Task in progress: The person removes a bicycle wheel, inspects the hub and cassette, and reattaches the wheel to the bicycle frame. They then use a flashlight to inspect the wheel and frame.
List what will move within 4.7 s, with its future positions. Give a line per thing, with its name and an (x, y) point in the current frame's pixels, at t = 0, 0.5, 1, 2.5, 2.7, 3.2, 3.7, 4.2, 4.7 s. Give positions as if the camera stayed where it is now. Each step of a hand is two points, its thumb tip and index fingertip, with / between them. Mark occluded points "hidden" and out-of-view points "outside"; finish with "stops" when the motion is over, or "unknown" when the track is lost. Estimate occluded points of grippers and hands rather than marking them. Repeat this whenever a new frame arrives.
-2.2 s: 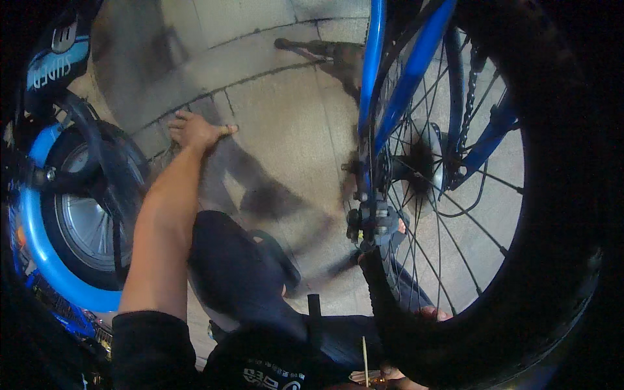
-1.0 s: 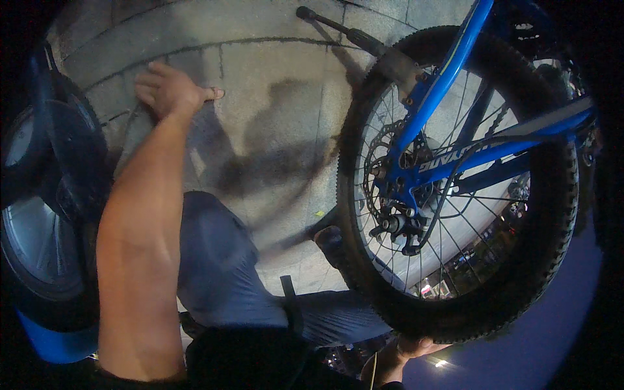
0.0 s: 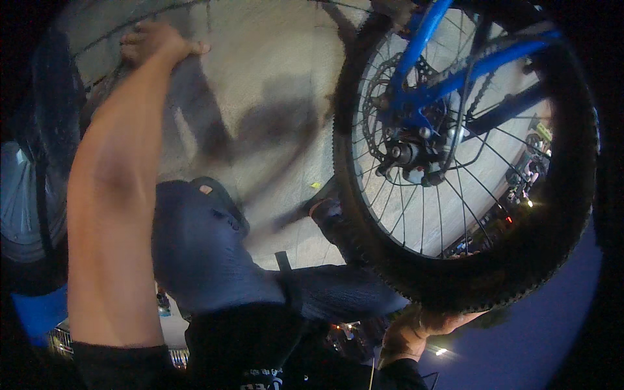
left hand: (202, 50)/(142, 22) (196, 39)/(156, 17) (217, 23)/(197, 22) (166, 61)/(152, 54) (169, 50)/(157, 43) (181, 16)/(168, 10) unknown
right hand: (470, 312)/(493, 281) (486, 299)/(507, 266) (539, 151)/(523, 137) (460, 121)/(458, 103) (460, 121)/(458, 103) (559, 192)/(563, 168) unknown

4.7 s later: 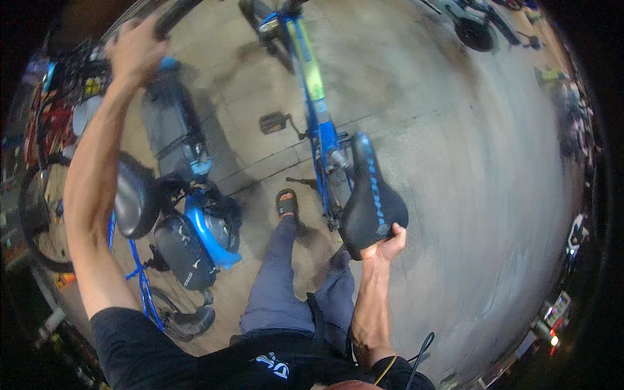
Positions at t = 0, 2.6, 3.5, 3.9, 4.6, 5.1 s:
blue fat-tire bicycle: (327, 132) (307, 179) (304, 188) stops
right hand: (398, 224)/(388, 204) (375, 195)/(365, 195) (336, 256)/(335, 253) (319, 262)/(317, 257) (305, 281)/(301, 274) (303, 274)/(300, 268)

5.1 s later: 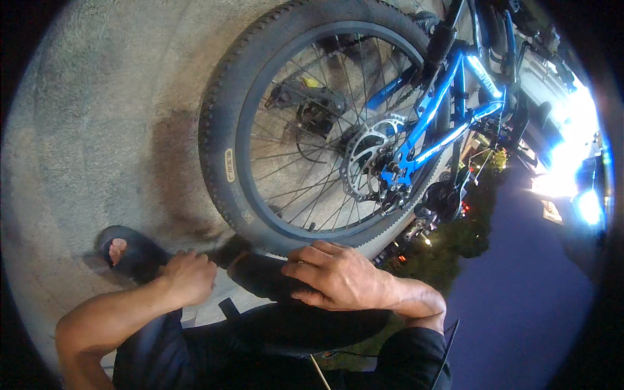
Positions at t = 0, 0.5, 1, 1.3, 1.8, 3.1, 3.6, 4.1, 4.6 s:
left hand: (207, 283)/(203, 275) (184, 227)/(177, 215) unknown

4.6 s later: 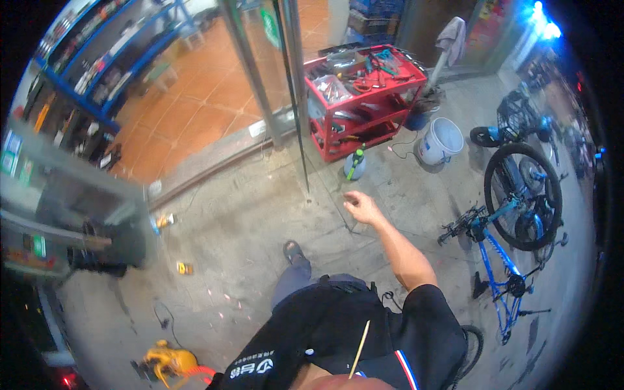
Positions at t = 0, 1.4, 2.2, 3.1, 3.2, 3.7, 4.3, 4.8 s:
left hand: (254, 333)/(257, 335) (189, 121)/(191, 124) (204, 24)/(204, 26) (213, 12)/(213, 14) (220, 2)/(220, 4) outside outside outside
right hand: (343, 206)/(345, 198) (225, 82)/(230, 85) (253, 37)/(257, 40) outside outside outside outside outside

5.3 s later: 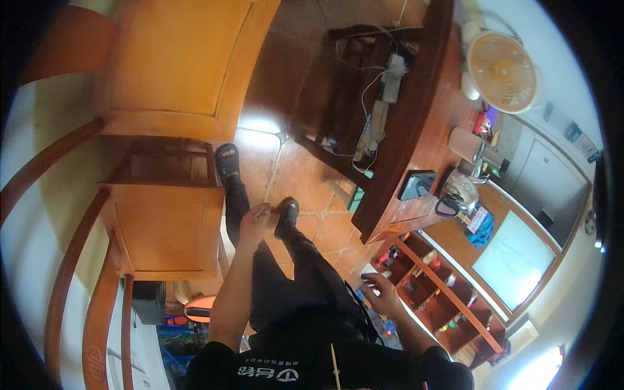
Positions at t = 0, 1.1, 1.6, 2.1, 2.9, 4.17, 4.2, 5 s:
small black flashlight: hidden hidden hidden (337, 82) (373, 357) (326, 368) stops
left hand: (268, 212)/(269, 206) (180, 95)/(175, 84) (158, 118)/(151, 104) (185, 114)/(176, 106) (349, 285)/(348, 277) (338, 316)/(338, 315) (337, 317)/(337, 316) (329, 328)/(330, 328)
right hand: (363, 290)/(364, 276) (389, 108)/(395, 113) (397, 90)/(393, 102) (327, 74)/(339, 75) (369, 361)/(374, 355) (327, 368)/(328, 367) stops

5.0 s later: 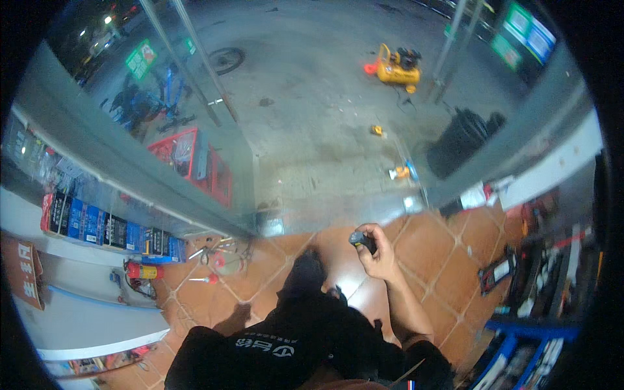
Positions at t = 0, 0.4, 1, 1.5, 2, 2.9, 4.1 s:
small black flashlight: (363, 240) (364, 138) (302, 37) (297, 25) (265, 1) (223, 7) (146, 49)
left hand: (247, 310)/(245, 312) (282, 164)/(283, 168) (263, 132)/(264, 136) (252, 45)/(251, 48) (242, 57)/(242, 59) (223, 32)/(225, 34) (165, 56)/(166, 58)
right hand: (361, 246)/(359, 233) (366, 138)/(367, 132) (300, 38)/(299, 36) (292, 28)/(292, 26) (264, 2)/(263, 1) (224, 5)/(223, 6) (147, 49)/(145, 49)

